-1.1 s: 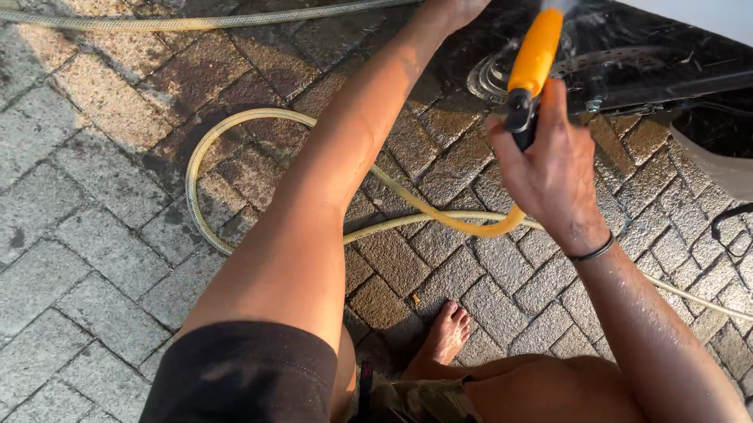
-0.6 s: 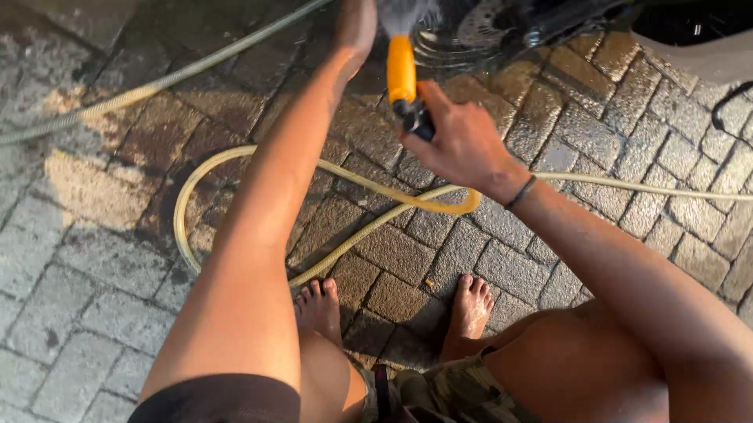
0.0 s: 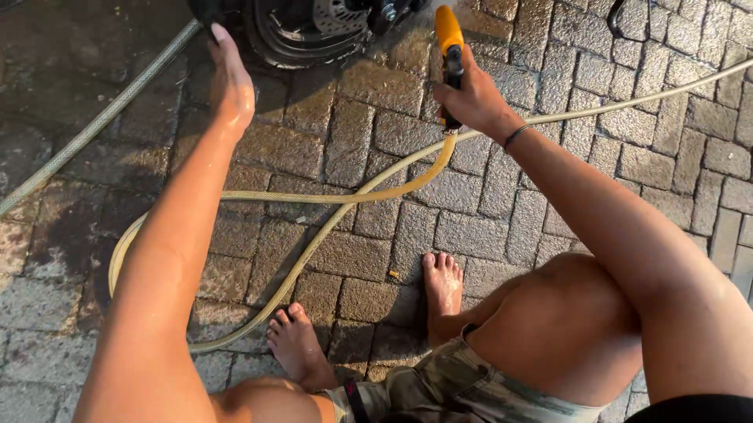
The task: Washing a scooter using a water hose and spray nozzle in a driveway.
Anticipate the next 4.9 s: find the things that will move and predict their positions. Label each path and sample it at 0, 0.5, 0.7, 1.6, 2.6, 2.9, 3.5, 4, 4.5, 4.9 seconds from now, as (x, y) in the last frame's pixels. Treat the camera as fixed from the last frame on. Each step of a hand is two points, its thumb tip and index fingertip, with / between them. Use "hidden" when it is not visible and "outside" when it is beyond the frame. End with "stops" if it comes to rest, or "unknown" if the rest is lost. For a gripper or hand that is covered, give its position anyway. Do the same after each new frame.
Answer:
orange and black spray nozzle: (452, 56) (513, 61) (534, 54) (556, 83) hidden hidden hidden hidden hidden outside
yellow garden hose: (347, 199) (364, 208) (380, 172) (388, 197) hidden hidden hidden hidden outside outside
left hand: (216, 32)/(207, 34) (335, 100)/(315, 90) (342, 122)/(322, 95) (347, 168)/(345, 132) unknown
right hand: (436, 91)/(447, 66) (485, 95)/(495, 72) (497, 77)/(513, 65) (520, 88)/(520, 99) outside unknown

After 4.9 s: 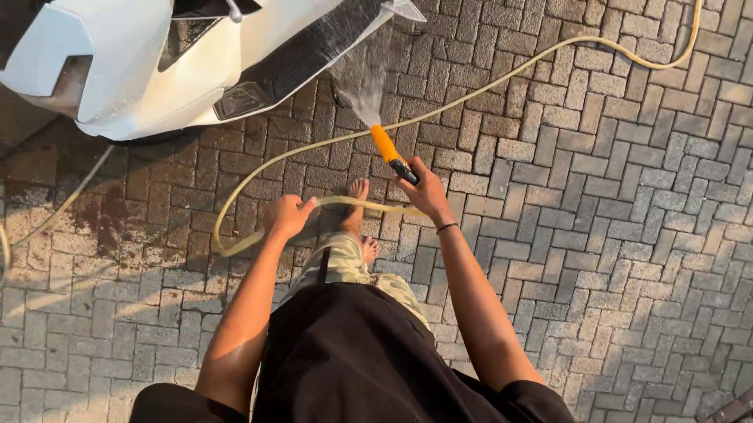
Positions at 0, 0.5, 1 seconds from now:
orange and black spray nozzle: (393, 159) (473, 70) (577, 6)
yellow garden hose: (329, 201) (390, 142) (483, 81)
left hand: (315, 202)/(299, 213) (364, 158)/(349, 174) (444, 101)/(428, 116)
right hand: (396, 172)/(409, 163) (470, 94)/(481, 87) (579, 32)/(581, 24)

